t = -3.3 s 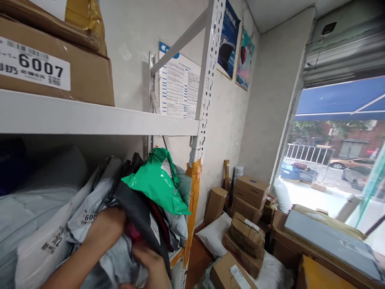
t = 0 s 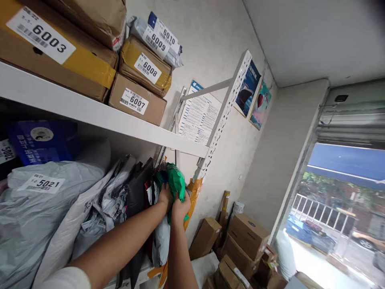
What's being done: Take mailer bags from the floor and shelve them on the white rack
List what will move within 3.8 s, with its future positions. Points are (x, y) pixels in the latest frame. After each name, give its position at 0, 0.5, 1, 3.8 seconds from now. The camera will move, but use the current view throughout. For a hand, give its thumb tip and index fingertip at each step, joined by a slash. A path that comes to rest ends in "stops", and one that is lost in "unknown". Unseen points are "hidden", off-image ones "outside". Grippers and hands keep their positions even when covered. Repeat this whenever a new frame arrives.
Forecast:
green mailer bag: (174, 185) (175, 182) (166, 188) (168, 197)
left hand: (172, 198)/(172, 192) (177, 199)/(178, 193) (173, 228)/(172, 224) (154, 184)/(148, 182)
right hand: (178, 193)/(179, 187) (179, 195)/(183, 186) (174, 196)/(172, 182) (132, 230)/(127, 231)

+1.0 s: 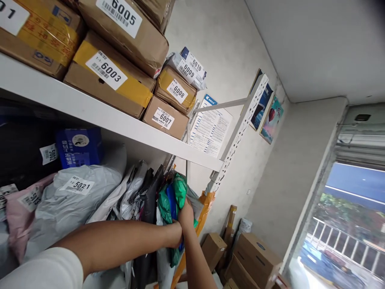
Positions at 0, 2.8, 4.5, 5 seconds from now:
black mailer bag: (148, 213) (146, 207) (146, 201) (146, 201)
green mailer bag: (176, 197) (177, 206) (170, 207) (169, 204)
left hand: (180, 238)/(179, 234) (165, 191)/(159, 189) (182, 195)/(177, 191) (176, 202)/(174, 200)
right hand: (184, 205)/(182, 191) (141, 236)/(136, 236) (158, 258)/(162, 245) (182, 208)/(186, 197)

